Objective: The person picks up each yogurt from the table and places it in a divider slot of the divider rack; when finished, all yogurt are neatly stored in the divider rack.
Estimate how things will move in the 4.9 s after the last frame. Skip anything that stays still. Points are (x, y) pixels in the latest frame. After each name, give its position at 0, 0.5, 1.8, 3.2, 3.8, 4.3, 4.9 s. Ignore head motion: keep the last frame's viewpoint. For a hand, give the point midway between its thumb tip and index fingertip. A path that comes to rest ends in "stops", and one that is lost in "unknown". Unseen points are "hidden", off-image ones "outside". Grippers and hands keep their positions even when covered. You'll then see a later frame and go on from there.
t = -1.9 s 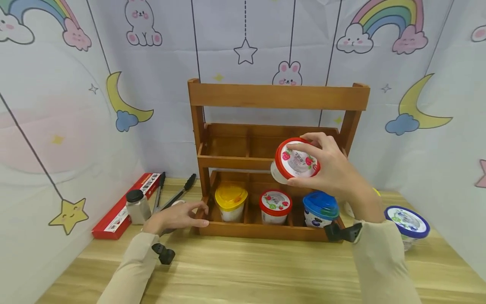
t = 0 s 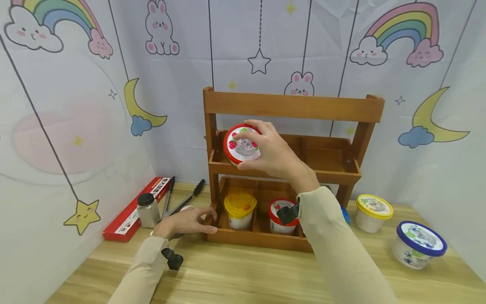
right hand: (232, 153) (232, 153) (229, 147) (255, 159) (266, 179) (276, 184) (294, 186)

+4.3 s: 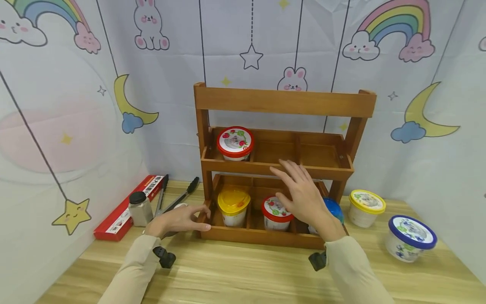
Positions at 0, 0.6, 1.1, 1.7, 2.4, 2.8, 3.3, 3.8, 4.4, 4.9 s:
right hand: (269, 181) (287, 183) (303, 183) (331, 182) (356, 187) (366, 195) (381, 206) (391, 215) (390, 221) (389, 223)

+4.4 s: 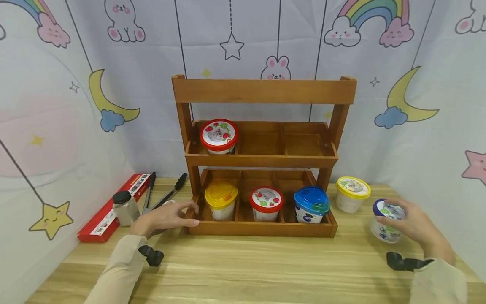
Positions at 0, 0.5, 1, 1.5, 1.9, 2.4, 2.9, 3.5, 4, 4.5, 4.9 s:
blueberry yogurt cup with round blue-rimmed lid: (388, 220) (388, 220) (384, 220) (374, 214) (371, 200) (361, 192) (353, 187) (342, 179) (332, 166) (317, 155) (302, 149)
right hand: (374, 206) (373, 208) (368, 205) (357, 199) (353, 191) (344, 183) (335, 181) (327, 178) (324, 175) (309, 162) (296, 158)

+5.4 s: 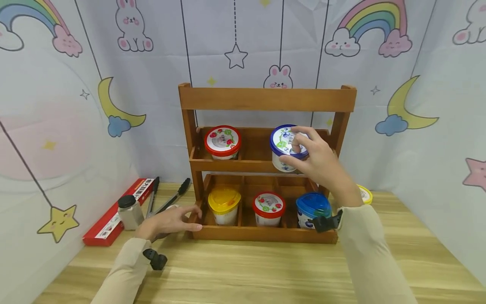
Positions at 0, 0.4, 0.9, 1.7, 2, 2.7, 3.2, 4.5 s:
blueberry yogurt cup with round blue-rimmed lid: (289, 148) (282, 142) (271, 137) (271, 143) stops
right hand: (284, 156) (275, 150) (264, 145) (258, 150) (260, 150) (271, 154) (276, 159) (304, 177)

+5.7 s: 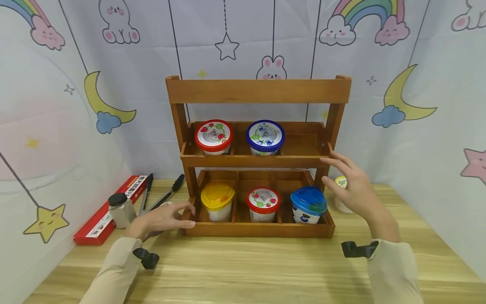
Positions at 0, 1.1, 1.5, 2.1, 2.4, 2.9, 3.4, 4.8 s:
yogurt cup with round yellow-rimmed lid: (344, 193) (347, 193) (347, 193) (348, 193) (349, 194) (348, 193) (347, 193) (354, 172)
right hand: (316, 169) (330, 179) (335, 184) (341, 191) (342, 195) (341, 198) (340, 201) (349, 182)

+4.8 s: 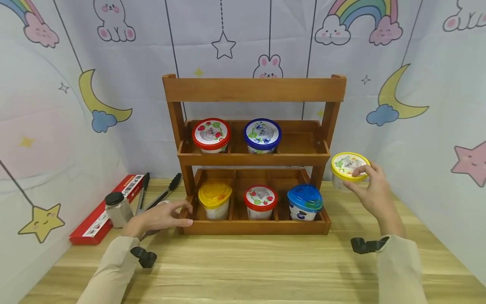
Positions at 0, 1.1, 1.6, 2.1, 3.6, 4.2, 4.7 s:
yogurt cup with round yellow-rimmed lid: (349, 170) (356, 146) (349, 136) (327, 131) (308, 137) stops
right hand: (344, 179) (352, 162) (344, 154) (323, 149) (306, 145) stops

